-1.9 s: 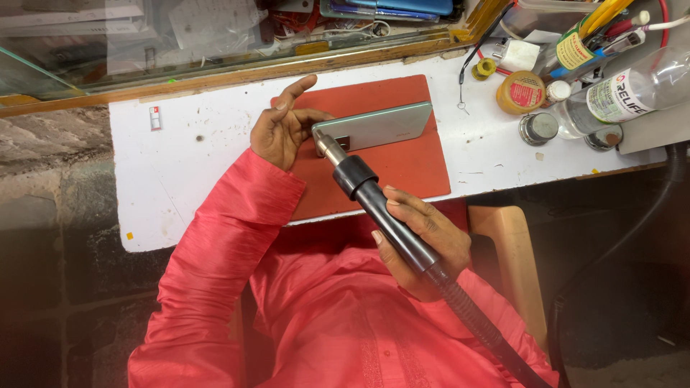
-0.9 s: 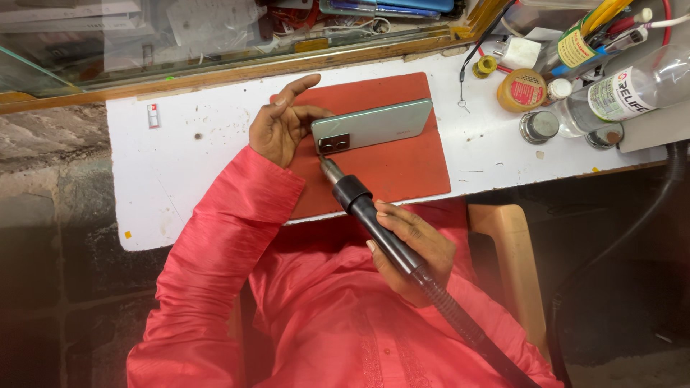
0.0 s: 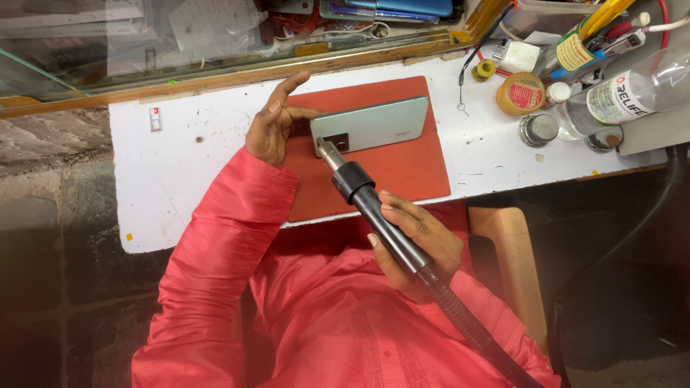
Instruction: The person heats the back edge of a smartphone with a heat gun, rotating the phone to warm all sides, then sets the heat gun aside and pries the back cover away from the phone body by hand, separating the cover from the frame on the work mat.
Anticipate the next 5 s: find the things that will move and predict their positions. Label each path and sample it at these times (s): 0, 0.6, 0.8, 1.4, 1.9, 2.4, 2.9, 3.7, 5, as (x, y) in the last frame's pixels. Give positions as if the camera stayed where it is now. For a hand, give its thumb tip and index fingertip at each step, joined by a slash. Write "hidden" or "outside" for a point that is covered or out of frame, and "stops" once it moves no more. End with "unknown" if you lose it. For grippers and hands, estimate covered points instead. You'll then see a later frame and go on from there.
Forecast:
black heat gun with hose: (375, 211) (393, 203) (391, 204) (426, 202) (430, 202) (406, 204) (459, 188) (471, 187) (420, 213)
left hand: (276, 104)/(303, 74) (284, 117)/(302, 75) (297, 134)/(302, 76) (323, 139)/(307, 89) (320, 140)/(315, 99) (313, 136)/(311, 96) (308, 136)/(310, 94) stops
right hand: (374, 233)/(387, 206) (388, 223)/(405, 196) (389, 224)/(405, 197) (422, 227)/(441, 199) (427, 226)/(446, 200) (407, 229)/(425, 199) (451, 210)/(475, 185) (461, 206)/(487, 184) (416, 231)/(433, 207)

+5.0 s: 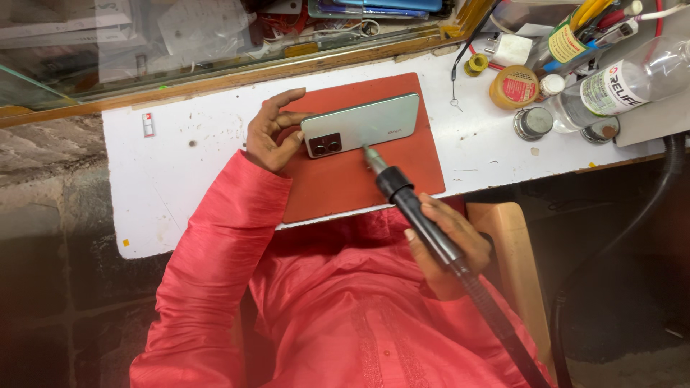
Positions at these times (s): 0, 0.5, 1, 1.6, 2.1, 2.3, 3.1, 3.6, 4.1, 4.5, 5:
black heat gun with hose: (413, 211) (374, 221) (376, 221) (368, 210) (365, 209) (365, 215) (376, 200) (391, 199) (374, 206) (439, 189) (439, 185)
left hand: (297, 134)/(298, 93) (298, 134)/(300, 92) (287, 137)/(299, 90) (281, 128)/(304, 99) (280, 129)/(303, 98) (283, 128)/(300, 92) (282, 128)/(296, 86) (284, 133)/(296, 87) (289, 141)/(295, 86) (317, 133)/(298, 86) (310, 129)/(305, 99)
right hand: (410, 230)/(425, 205) (375, 242)/(384, 214) (376, 241)/(385, 214) (369, 231)/(378, 203) (369, 233)/(378, 207) (366, 236)/(375, 208) (375, 226)/(388, 196) (389, 222)/(404, 194) (376, 229)/(391, 199) (434, 211)/(454, 185) (442, 212)/(463, 185)

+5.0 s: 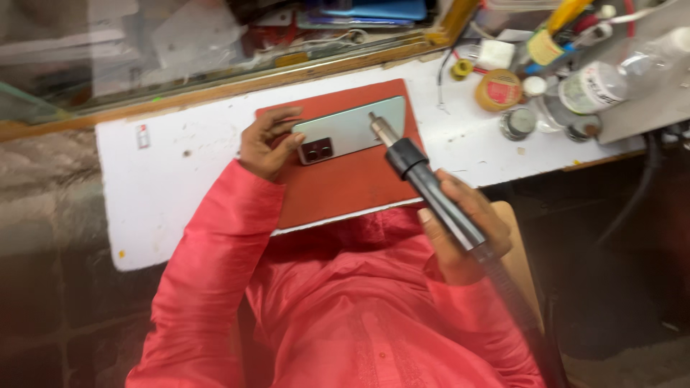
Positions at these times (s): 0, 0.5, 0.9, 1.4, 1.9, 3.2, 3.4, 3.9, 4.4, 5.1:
mint green smartphone: (349, 129) (336, 128) (333, 126) (333, 128) (346, 131) (364, 115) (366, 114) (382, 127) (370, 138) (363, 135)
black heat gun with hose: (428, 186) outside outside outside hidden hidden hidden hidden hidden hidden
left hand: (302, 136)/(296, 107) (292, 128)/(292, 104) (285, 128)/(289, 99) (291, 127)/(289, 100) (304, 119)/(304, 107) (340, 108)/(348, 94) (345, 107)/(353, 93) (345, 136)/(358, 115) (334, 153)/(351, 142) (336, 145)/(337, 143)
right hand: (432, 212)/(452, 185) outside outside outside outside (337, 144)/(363, 72) (340, 145)/(369, 73) (342, 142)/(415, 81) (338, 153)/(397, 89) (329, 143)/(385, 76)

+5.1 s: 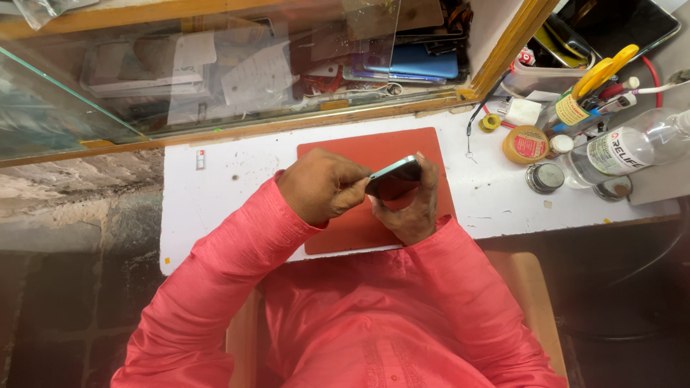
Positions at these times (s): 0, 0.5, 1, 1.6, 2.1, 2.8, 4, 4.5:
mint green smartphone: (392, 180) (393, 179) (392, 181) (384, 194) (359, 203) (362, 204) (366, 206) (368, 203)
left hand: (367, 186)/(369, 185) (364, 183)/(384, 165) (377, 177)/(386, 164) (343, 194)/(355, 181) (324, 202)/(335, 192) (333, 206)/(363, 181) (327, 209)/(342, 200) (334, 208)/(351, 197)
right hand: (361, 184)/(417, 132) (360, 181)/(416, 133) (360, 180)/(408, 133) (410, 203)/(393, 169) (404, 208)/(373, 184) (408, 211)/(373, 188) (405, 210)/(390, 200) (404, 209)/(391, 200)

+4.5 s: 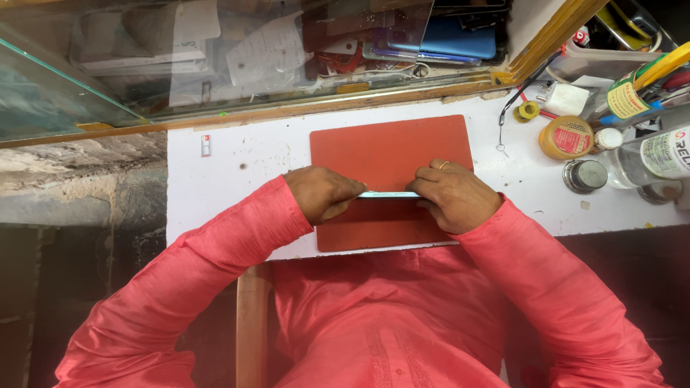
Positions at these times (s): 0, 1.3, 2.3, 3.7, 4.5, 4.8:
mint green smartphone: (386, 196) (418, 191) (438, 184) (372, 155) stops
left hand: (349, 200)/(368, 189) (389, 193)/(399, 189) (404, 191)/(434, 172) (340, 130)/(355, 119) (360, 105)/(347, 93) (361, 103)/(350, 99)
right hand: (425, 203)/(411, 193) (416, 199)/(419, 175) (465, 184)/(448, 161) (371, 157)/(379, 120) (422, 185)/(417, 163) (422, 181)/(416, 163)

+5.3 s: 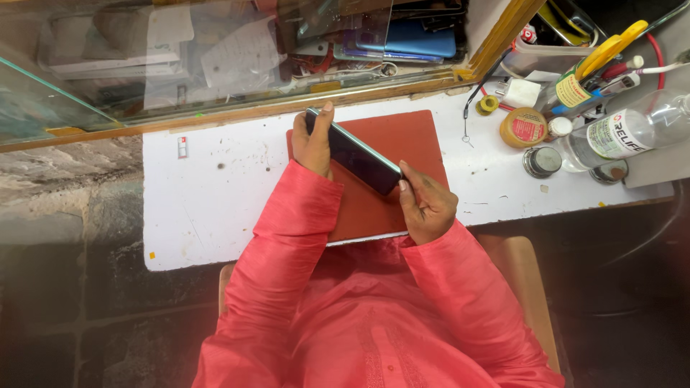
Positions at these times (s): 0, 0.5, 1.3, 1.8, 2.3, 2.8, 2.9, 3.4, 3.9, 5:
mint green smartphone: (355, 153) (359, 154) (366, 151) (366, 147) (365, 146) (368, 152) (368, 153) (368, 158) stops
left hand: (328, 94)/(325, 101) (330, 103)/(326, 106) (321, 85)/(334, 103) (329, 86)/(341, 99) (330, 91)/(332, 99) (328, 97)/(333, 106) (329, 99)/(333, 108) (338, 109)/(331, 113) (327, 87)/(329, 100) (327, 110)/(324, 115)
right hand: (398, 169)/(399, 147) (410, 162)/(413, 149) (409, 178)/(411, 159) (412, 160)/(412, 147) (414, 152)/(413, 139) (418, 156)/(417, 148) (419, 157)/(416, 152) (418, 159)/(412, 147) (412, 166)/(415, 145) (418, 165)/(414, 155)

